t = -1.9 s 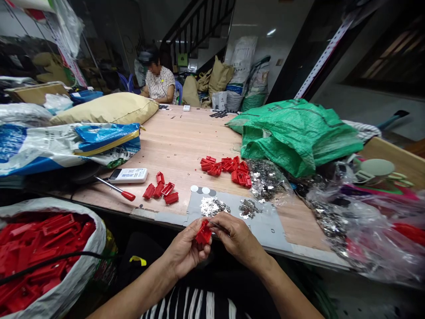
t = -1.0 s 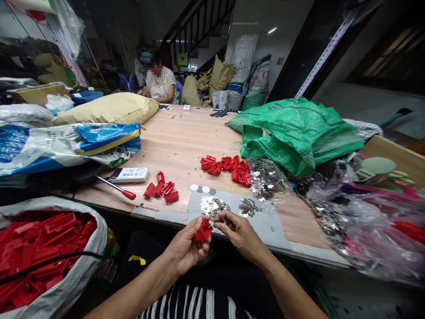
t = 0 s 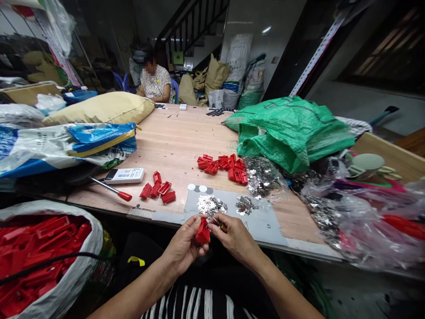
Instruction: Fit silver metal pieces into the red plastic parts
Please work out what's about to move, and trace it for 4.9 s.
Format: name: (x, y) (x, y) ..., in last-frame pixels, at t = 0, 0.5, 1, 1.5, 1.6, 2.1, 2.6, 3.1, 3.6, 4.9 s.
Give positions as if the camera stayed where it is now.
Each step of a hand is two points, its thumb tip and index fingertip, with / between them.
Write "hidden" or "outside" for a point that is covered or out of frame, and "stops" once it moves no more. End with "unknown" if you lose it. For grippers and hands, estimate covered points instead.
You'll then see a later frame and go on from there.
red plastic housing: (203, 232) (202, 232) (204, 234) (204, 234) (204, 232) (204, 233) (203, 232) (206, 240) (210, 235) (195, 238)
small yellow-handled screwdriver: (217, 223) (216, 222) (215, 222) (216, 222) (216, 222) (217, 221) (220, 223) (225, 225) (227, 229) (221, 237)
left hand: (202, 218)/(206, 218) (201, 218)/(206, 217) (202, 219)/(209, 220) (202, 220)/(209, 221) (202, 220)/(209, 221) (202, 219)/(208, 219) (201, 220)/(207, 219) (206, 224)/(213, 225) (209, 233)/(212, 222) (196, 244)/(197, 230)
right hand: (211, 224)/(211, 230) (213, 224)/(215, 230) (216, 225)/(217, 231) (215, 225)/(218, 231) (216, 225)/(219, 231) (217, 223)/(220, 229) (214, 223)/(216, 229) (211, 230)/(222, 229) (216, 230)/(224, 233) (209, 236)/(211, 235)

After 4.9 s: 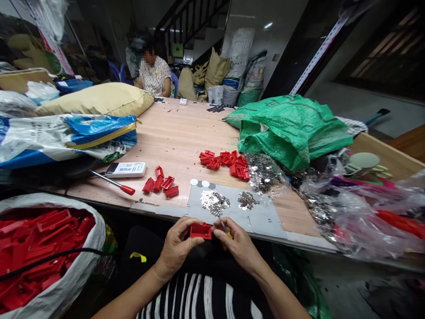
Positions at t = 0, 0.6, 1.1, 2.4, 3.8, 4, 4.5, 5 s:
red plastic housing: (201, 231) (193, 215) (198, 216) (195, 210) (197, 212) (196, 212) stops
small yellow-handled screwdriver: (226, 230) (220, 209) (231, 210) (213, 216) (205, 217) (205, 217) (207, 220) (219, 209)
left hand: (203, 237)/(203, 223) (197, 218)/(195, 202) (203, 219)/(198, 204) (199, 215)/(204, 200) (200, 216)/(206, 205) (201, 217)/(204, 205) (193, 205)/(194, 207) (191, 207)/(198, 209)
right hand: (214, 230)/(215, 228) (219, 212)/(218, 214) (220, 209)/(220, 212) (212, 218)/(208, 217) (208, 216)/(203, 220) (209, 217)/(203, 217) (208, 217)/(200, 202) (207, 215)/(196, 206)

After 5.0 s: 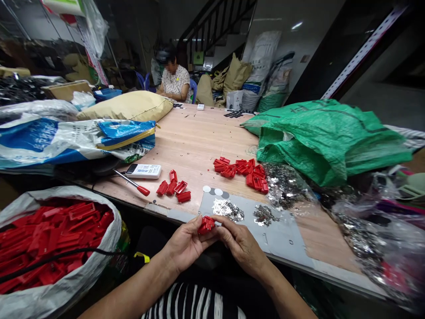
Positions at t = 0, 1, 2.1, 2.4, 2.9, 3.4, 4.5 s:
red plastic housing: (207, 225) (183, 199) stops
red plastic housing: hidden hidden (228, 187) (227, 186) (210, 222) (208, 232) (213, 241)
small yellow-handled screwdriver: (231, 222) (251, 206) (256, 193) (245, 203) (221, 226) (283, 232) (316, 251)
left hand: (202, 216)/(209, 219) (189, 209)/(180, 194) (214, 221)/(212, 202) (213, 225)/(210, 207) (214, 226)/(212, 211) (214, 235)/(207, 219) (217, 247)/(211, 225)
right hand: (218, 227)/(207, 216) (244, 203)/(243, 204) (248, 192)/(243, 184) (233, 189)/(230, 183) (215, 231)/(211, 228) (281, 232)/(278, 230) (304, 242)/(299, 244)

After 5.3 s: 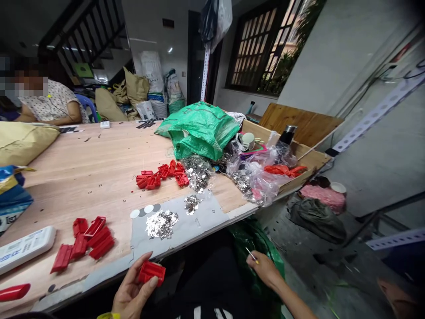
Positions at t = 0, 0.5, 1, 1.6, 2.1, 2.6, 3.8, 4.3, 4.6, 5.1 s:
red plastic housing: (152, 273) (146, 270) (134, 259) (135, 254) (142, 263) (144, 267) (146, 266) (146, 267) (148, 268) (152, 271)
small yellow-handled screwdriver: (254, 259) (200, 249) (165, 215) (161, 237) (159, 242) (159, 248) (162, 245) (161, 246) (167, 234) (167, 245)
small silver metal piece: hidden (186, 258) (166, 256) (140, 253) hidden hidden hidden hidden hidden hidden
left hand: (156, 273)/(149, 253) (152, 271)/(144, 253) (142, 259)/(133, 244) (143, 258)/(135, 243) (137, 256)/(148, 242) (140, 255)/(153, 249) (142, 256)/(147, 252) (142, 255)/(146, 253) (145, 256)/(150, 254) (149, 258)/(154, 253)
right hand: (242, 257)/(247, 265) (189, 251)/(190, 256) (158, 215)/(157, 218) (152, 241)/(153, 244) (153, 243)/(150, 247) (160, 249)/(149, 254) (156, 248)/(158, 254) (158, 249)/(160, 254) (161, 244)/(162, 247) (159, 253)/(165, 250)

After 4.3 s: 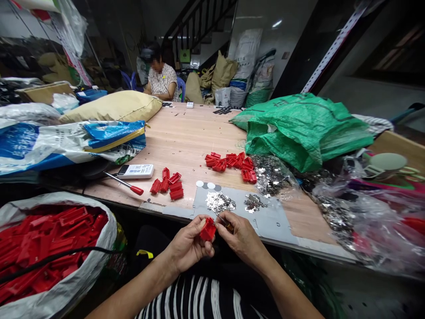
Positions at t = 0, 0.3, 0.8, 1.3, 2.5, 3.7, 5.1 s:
red plastic housing: (207, 230) (208, 233) (210, 237) (210, 227) (214, 245) (193, 216) (200, 218)
small yellow-handled screwdriver: (222, 223) (230, 218) (225, 226) (229, 224) (230, 239) (217, 211) (224, 220)
left hand: (205, 220)/(208, 220) (206, 222)/(210, 223) (209, 225)/(213, 224) (215, 235)/(217, 219) (217, 257)/(220, 240) (197, 220)/(196, 204) (203, 223)/(202, 205)
right hand: (219, 224)/(220, 229) (222, 222)/(223, 225) (217, 228)/(223, 229) (219, 221)/(225, 227) (222, 244)/(221, 239) (206, 212)/(210, 210) (212, 216)/(216, 219)

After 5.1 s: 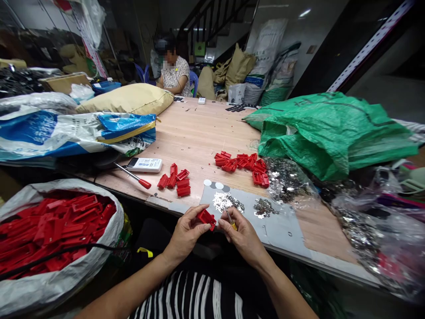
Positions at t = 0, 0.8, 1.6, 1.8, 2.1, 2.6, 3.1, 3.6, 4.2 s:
small yellow-handled screwdriver: (232, 223) (219, 224) (213, 223) (214, 220) (221, 225) hidden hidden hidden hidden
left hand: (210, 224)/(210, 205) (208, 221)/(213, 208) (208, 222)/(214, 209) (207, 222)/(211, 212) (205, 210)/(203, 210) (208, 215)/(213, 217) (206, 212)/(211, 215) stops
right hand: (219, 218)/(223, 221) (218, 225)/(211, 222) (217, 222)/(210, 224) (219, 222)/(212, 218) (222, 223)/(215, 210) (223, 222)/(212, 220) (220, 227)/(211, 215) (220, 226)/(210, 213) (219, 222)/(210, 219)

